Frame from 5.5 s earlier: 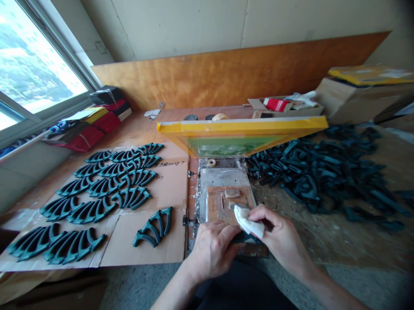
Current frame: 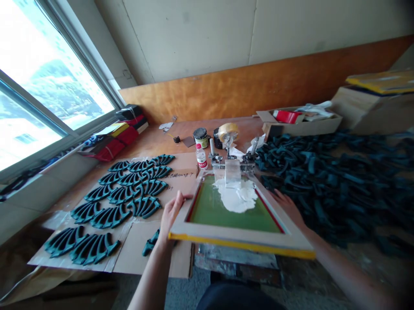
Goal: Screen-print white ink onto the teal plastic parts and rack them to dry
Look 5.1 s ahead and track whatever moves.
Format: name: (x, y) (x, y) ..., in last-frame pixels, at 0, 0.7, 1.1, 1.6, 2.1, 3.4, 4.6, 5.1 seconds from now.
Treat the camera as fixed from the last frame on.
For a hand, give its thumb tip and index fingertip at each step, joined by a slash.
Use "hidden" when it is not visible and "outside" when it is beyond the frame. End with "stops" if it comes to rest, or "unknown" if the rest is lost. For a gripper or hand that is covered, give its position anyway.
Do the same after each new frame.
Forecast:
yellow-edged screen printing frame: (234, 207) (232, 218) (232, 218) (231, 219) (238, 168) (248, 155) stops
ink-covered squeegee: (233, 171) (239, 198) (239, 228) (234, 212) (232, 159) stops
bunch of teal plastic parts: (152, 243) (152, 243) (152, 243) (152, 243) (152, 243) (152, 243) (138, 231) (138, 232)
teal plastic handle part: hidden hidden hidden hidden (241, 218) (143, 257) (117, 239) (121, 236)
teal plastic handle part: hidden hidden hidden hidden hidden (289, 206) hidden (236, 218)
left hand: (182, 194)/(192, 197) (199, 223)/(198, 215) (198, 223)/(198, 215) (198, 222)/(197, 215) (178, 171)/(189, 173) (151, 248)/(150, 263) (143, 248)/(140, 235) (161, 220)/(155, 208)
right hand: (265, 201)/(261, 195) (241, 199)/(240, 198) (246, 227)/(244, 232) (237, 213)/(232, 209) (253, 199)/(257, 199) (295, 210)/(285, 199) unknown

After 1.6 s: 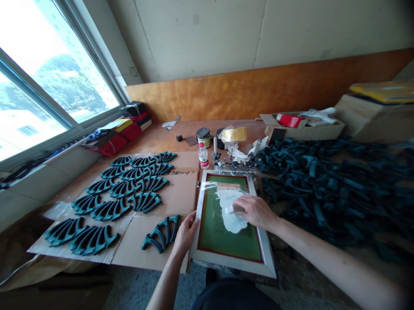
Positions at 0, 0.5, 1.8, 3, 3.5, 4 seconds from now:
yellow-edged screen printing frame: (230, 220) (239, 169) (249, 157) (249, 157) (249, 157) (235, 205)
ink-covered squeegee: (237, 208) (237, 156) stops
bunch of teal plastic parts: (162, 232) (162, 232) (162, 232) (138, 225) stops
teal plastic handle part: hidden (241, 217) (142, 250) (118, 231) (121, 229) (121, 229)
teal plastic handle part: hidden hidden (289, 208) hidden (236, 216) hidden
left hand: (199, 219)/(197, 211) (184, 165)/(193, 168) (150, 242)/(149, 257) (142, 242)/(140, 229) (162, 214)/(157, 203) (183, 190)/(193, 189)
right hand: (238, 211)/(233, 207) (255, 198)/(258, 199) (295, 212)/(286, 201) unknown

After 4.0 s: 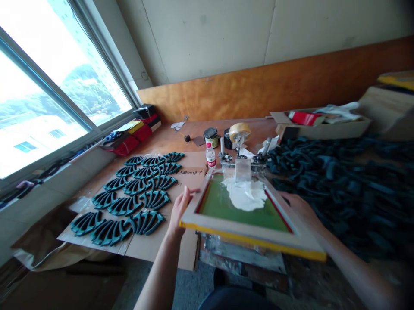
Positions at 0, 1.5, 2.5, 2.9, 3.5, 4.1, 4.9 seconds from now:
yellow-edged screen printing frame: (241, 205) (237, 220) (243, 157) (243, 157) (247, 184) (242, 205) (236, 217)
ink-covered squeegee: (243, 171) (240, 184) hidden hidden (238, 169) (238, 169) (246, 216)
teal plastic handle part: hidden hidden (309, 216) (272, 215) (249, 218) hidden hidden
left hand: (189, 189)/(199, 188) (203, 210)/(202, 205) unknown

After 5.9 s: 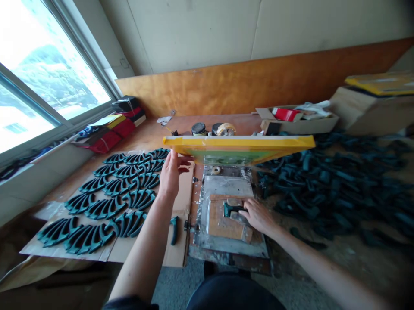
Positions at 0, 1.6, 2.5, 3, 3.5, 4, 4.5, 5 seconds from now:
yellow-edged screen printing frame: (236, 152) (227, 207) (227, 207) (227, 207) (232, 152) (232, 152) (232, 152) (228, 207)
ink-covered squeegee: hidden (229, 173) (228, 212) (230, 173) stops
teal plastic handle part: (234, 208) hidden (168, 233) stops
teal plastic handle part: hidden hidden hidden hidden (233, 208) (151, 237) (161, 239) (161, 239)
left hand: (177, 153)/(186, 157) (184, 201)/(190, 199) unknown
right hand: (242, 208)/(246, 209) (254, 199)/(250, 199) (235, 213)/(232, 217) (239, 168)/(237, 158) (241, 209)/(244, 212) (289, 202)/(280, 202) (255, 210)/(244, 203) (257, 198)/(250, 194)

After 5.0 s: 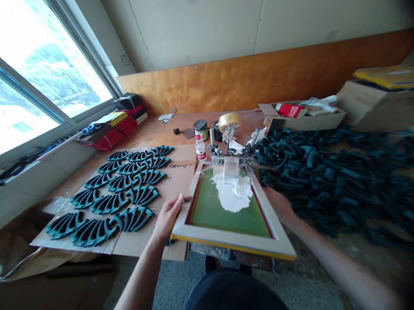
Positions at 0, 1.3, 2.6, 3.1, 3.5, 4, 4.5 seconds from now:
yellow-edged screen printing frame: (230, 202) (227, 208) (241, 147) (241, 147) (234, 187) (226, 208) (226, 206)
ink-covered squeegee: (232, 169) (234, 175) hidden hidden (235, 159) (231, 192) (233, 212)
teal plastic handle part: hidden hidden (285, 203) (240, 205) hidden hidden hidden
left hand: (184, 195)/(191, 195) (191, 205)/(192, 200) (156, 236)/(160, 246) (173, 173)/(179, 172) (175, 178)/(189, 181) (195, 213)/(192, 204) (195, 213)/(193, 206)
right hand: (259, 194)/(252, 190) (234, 174)/(231, 159) (294, 199)/(295, 202) (243, 203)/(240, 199) unknown

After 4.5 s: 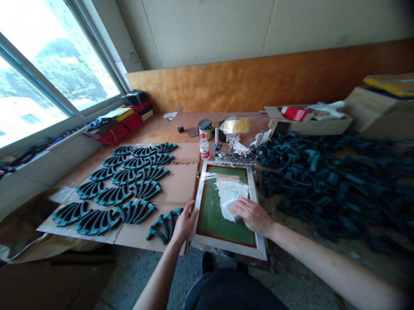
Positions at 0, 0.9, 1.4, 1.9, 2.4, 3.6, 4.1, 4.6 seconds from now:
yellow-edged screen printing frame: (227, 205) (245, 147) (245, 150) (245, 150) (245, 150) (245, 150) (245, 150) (233, 199)
ink-covered squeegee: (235, 209) hidden hidden hidden hidden (241, 145) stops
teal plastic handle part: (180, 214) (180, 214) (180, 214) (180, 214) (180, 218) (190, 145) (193, 147) (193, 147)
teal plastic handle part: (172, 223) (172, 223) (172, 223) (172, 223) (173, 221) (187, 146) stops
teal plastic handle part: (165, 226) (165, 226) (165, 226) (165, 226) (165, 224) (182, 146) stops
teal plastic handle part: (157, 233) (157, 233) (157, 233) (157, 233) (159, 229) (177, 146) (181, 149) (181, 149)
teal plastic handle part: hidden (238, 205) (195, 218) (148, 243) (149, 238) (174, 149) stops
teal plastic handle part: hidden hidden hidden hidden (257, 201) hidden (234, 202) hidden
left hand: (197, 209)/(195, 203) (183, 142)/(194, 148) (197, 215)/(201, 221) (155, 236)/(159, 246) (178, 229)/(167, 223) (192, 150)/(189, 149) (190, 144)/(193, 144) (192, 179)/(198, 181)
right hand: (242, 210)/(235, 212) (247, 202)/(252, 203) (252, 209)/(243, 207) unknown

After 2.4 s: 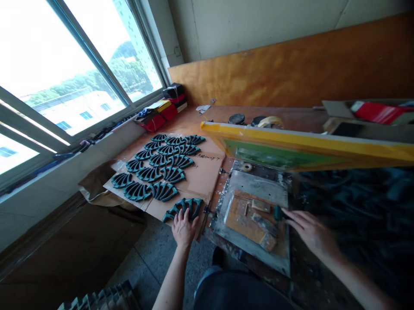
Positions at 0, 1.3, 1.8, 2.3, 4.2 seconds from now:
yellow-edged screen printing frame: (285, 150) (285, 150) (285, 150) (255, 205) (270, 178)
teal plastic handle part: (197, 208) (217, 140) (220, 143) stops
teal plastic handle part: (191, 208) (214, 141) stops
teal plastic handle part: (184, 209) (210, 140) stops
teal plastic handle part: (178, 212) (204, 140) (208, 143) stops
teal plastic handle part: (170, 216) (201, 142) stops
teal plastic handle part: (286, 215) hidden (256, 209) hidden (260, 213)
left hand: (194, 217)/(186, 209) (218, 145)/(215, 144) (217, 139)/(220, 140) (213, 176)/(219, 178) (209, 152)/(217, 155)

